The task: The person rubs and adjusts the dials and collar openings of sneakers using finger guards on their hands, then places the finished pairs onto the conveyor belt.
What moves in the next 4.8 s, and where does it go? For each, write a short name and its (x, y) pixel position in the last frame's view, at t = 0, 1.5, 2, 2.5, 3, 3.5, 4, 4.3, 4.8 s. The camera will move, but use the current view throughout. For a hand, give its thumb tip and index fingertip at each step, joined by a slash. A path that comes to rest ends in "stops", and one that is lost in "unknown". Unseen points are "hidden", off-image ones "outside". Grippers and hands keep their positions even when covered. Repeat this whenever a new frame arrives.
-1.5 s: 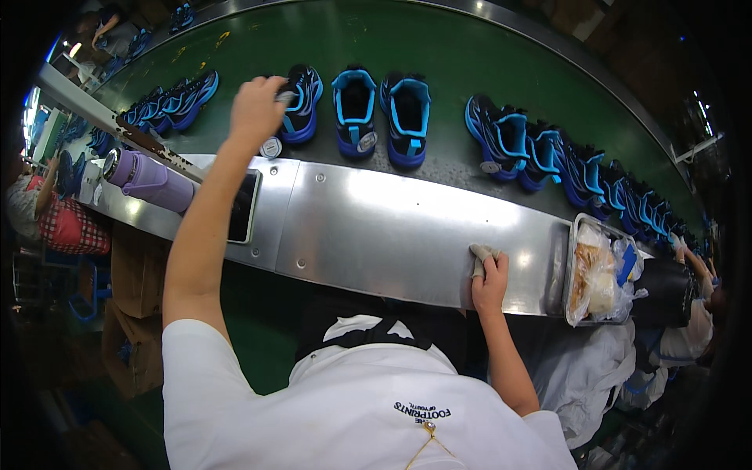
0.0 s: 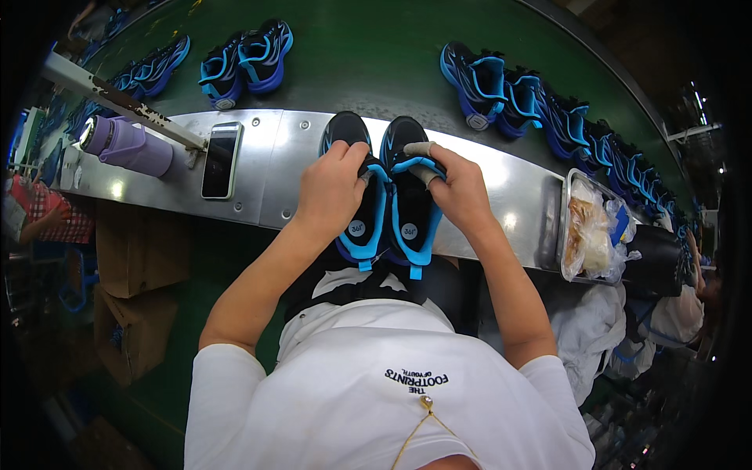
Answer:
black and blue sneaker with tag: (353, 188) (355, 190) (358, 194) (359, 203) (361, 191) (357, 201) (359, 195) stops
black and blue sneaker: (410, 192) (406, 196) (409, 201) (411, 213) (416, 201) (412, 212) (415, 204) stops
left hand: (355, 179)/(367, 151) (348, 219)/(357, 200) (362, 214)/(366, 191) (363, 227)/(371, 203) (363, 212)/(374, 183) (360, 222)/(369, 191) (400, 268)/(415, 265) (410, 240)/(424, 237) (422, 245)/(432, 243)
right hand: (417, 177)/(411, 149) (393, 237)/(389, 206) (411, 223)/(402, 204) (400, 239)/(389, 208) (414, 228)/(404, 191) (417, 228)/(407, 188) (424, 234)/(407, 202) (422, 225)/(415, 192) (425, 232)/(417, 199)

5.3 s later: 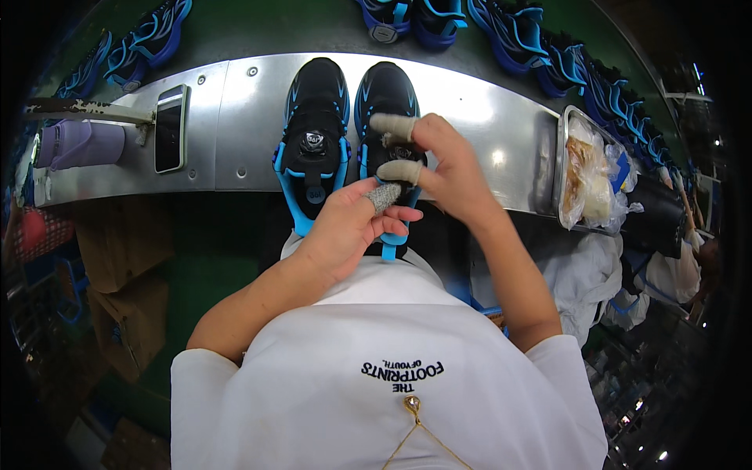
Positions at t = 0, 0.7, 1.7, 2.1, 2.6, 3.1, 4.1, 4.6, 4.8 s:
black and blue sneaker: (388, 147) (386, 149) (383, 151) (384, 153) (384, 152) (375, 154) (369, 147) stops
left hand: (385, 189)/(404, 187) (384, 195)/(401, 188) (312, 164)/(319, 125) (308, 168)/(321, 123) (316, 173)/(326, 136) (293, 171)/(300, 149) (305, 191)/(326, 185) stops
right hand: (397, 171)/(385, 122) (401, 171)/(391, 131) (392, 176)/(376, 138) (416, 136)/(409, 103) (403, 132)/(389, 111) (362, 138)/(342, 115) (317, 177)/(292, 145) (320, 175)/(283, 136) (318, 176)/(293, 145)

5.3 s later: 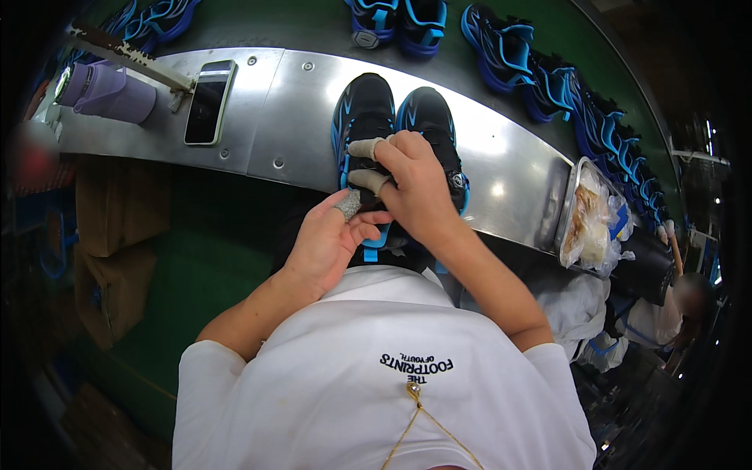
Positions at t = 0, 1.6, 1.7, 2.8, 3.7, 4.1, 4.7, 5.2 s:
black and blue sneaker: (432, 164) (442, 177) (442, 180) (438, 177) (443, 178) (441, 179) (440, 176) (434, 168)
black and blue sneaker with tag: (497, 48) (497, 48) (497, 48) (497, 48) (497, 48) (497, 48) (497, 48) (439, 13)
black and blue sneaker: (548, 86) (548, 86) (548, 86) (548, 86) (548, 86) (548, 86) (548, 86) (501, 45)
left hand: (354, 199)/(376, 194) (428, 214)/(441, 211) (429, 215)/(441, 211) (431, 196)/(431, 173) (389, 247)/(410, 223) (401, 254)/(428, 219) (406, 254)/(429, 233) (408, 258)/(419, 236)
right hand: (368, 176)/(358, 148) (436, 199)/(432, 159) (433, 201)/(428, 162) (424, 205)/(438, 145) (442, 202)/(437, 162) (450, 201)/(445, 165) (444, 212)/(436, 175) (418, 48)/(448, 31)

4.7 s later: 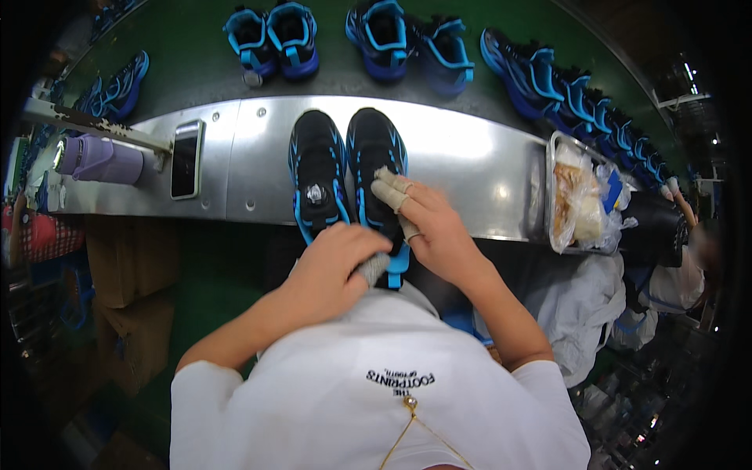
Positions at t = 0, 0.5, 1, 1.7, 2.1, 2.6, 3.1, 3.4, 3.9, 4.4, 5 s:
black and blue sneaker with tag: (318, 186) (319, 180) (324, 28) (306, 34) stops
black and blue sneaker: (378, 188) (383, 181) (390, 35) (370, 28) stops
black and blue sneaker with tag: (250, 43) (250, 43) (250, 43) (226, 48) (259, 111) (324, 174) (329, 183) (331, 187) (347, 143) (346, 143) (333, 148)
black and blue sneaker: (293, 39) (293, 39) (293, 39) (271, 44) (330, 123) (399, 195) (403, 206) (402, 201) (384, 194) (378, 200) (404, 183)
black and blue sneaker with tag: (378, 39) (370, 28) (473, 38) (449, 44) stops
black and blue sneaker: (444, 54) (438, 38) (518, 70) (500, 71) stops
left hand: (367, 270)/(387, 246) (378, 273)/(387, 250) (383, 79)/(378, 58) (267, 71)/(259, 53) (316, 189)/(315, 159) (320, 200)/(319, 172) (333, 194)/(341, 158) (340, 187)/(357, 155) (336, 177)/(361, 152) (338, 178)/(359, 150) (383, 211)/(377, 186)
right hand: (400, 223)/(381, 187) (360, 67)/(388, 43) (485, 70)/(501, 65) (441, 176)/(445, 153) (454, 168)/(454, 149) (413, 230)/(405, 171) (415, 202)/(411, 172) (408, 188)/(403, 156) (396, 188)/(390, 156) (382, 217)/(368, 187) (412, 175)/(408, 150)

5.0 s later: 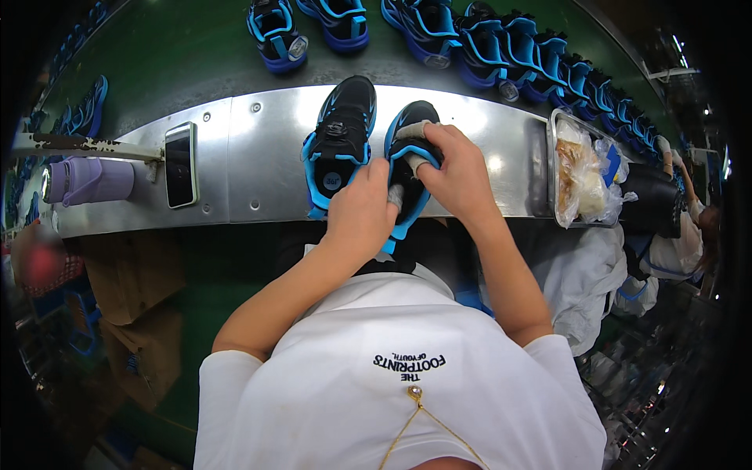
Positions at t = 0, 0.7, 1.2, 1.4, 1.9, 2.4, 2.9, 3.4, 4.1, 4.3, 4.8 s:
black and blue sneaker: (408, 170) (426, 163) (420, 171) (416, 171) (417, 170) (419, 165) stops
left hand: (389, 201)/(381, 175) (387, 168)/(376, 161) (361, 182)/(376, 185) (315, 134)/(331, 115) (337, 149)/(351, 146) (416, 206)/(431, 203) (421, 196)/(428, 197) (421, 201)/(427, 203) (423, 200)/(424, 205) (423, 197)/(427, 201) (421, 200)/(423, 206)
right hand: (417, 161)/(411, 137) (437, 200)/(425, 168) (421, 192)/(414, 170) (408, 189)/(404, 170) (430, 177)/(416, 161) (423, 183)/(415, 160) (428, 179)/(406, 145) (427, 188)/(404, 154) (419, 187)/(406, 155) (422, 175)/(412, 145) (421, 185)/(400, 137)

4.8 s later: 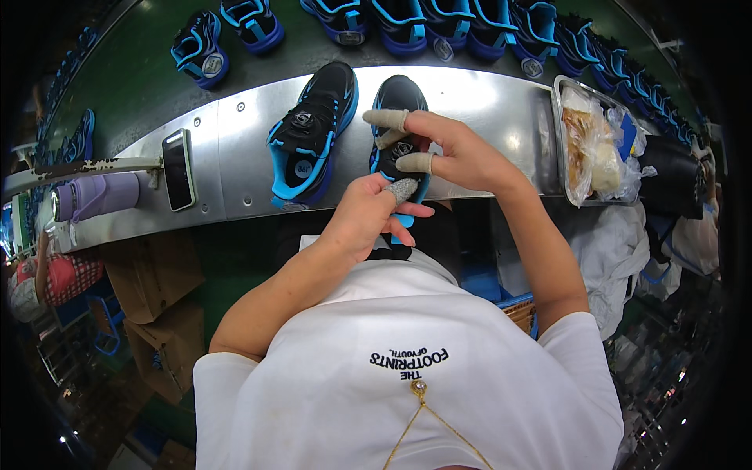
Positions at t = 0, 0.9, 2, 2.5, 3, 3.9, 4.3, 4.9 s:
black and blue sneaker with tag: (311, 133) (311, 133) (311, 133) (311, 133) (316, 137) (319, 146) (323, 149) (326, 152)
black and blue sneaker: (401, 145) (400, 145) (398, 153) (399, 155) (402, 154) (439, 122) stops
left hand: (408, 185)/(413, 190) (407, 186)/(414, 192) (397, 170)/(394, 147) (391, 166)/(410, 145) (330, 114)/(346, 89) (312, 150)/(324, 122) (312, 158)/(325, 125) (315, 151)/(322, 121)
right hand: (402, 169)/(375, 120) (404, 168)/(378, 139) (390, 182)/(395, 127) (406, 153)/(408, 112) (404, 189)/(422, 131) (313, 93)/(311, 78) (305, 108)/(297, 94) (307, 108)/(297, 94)

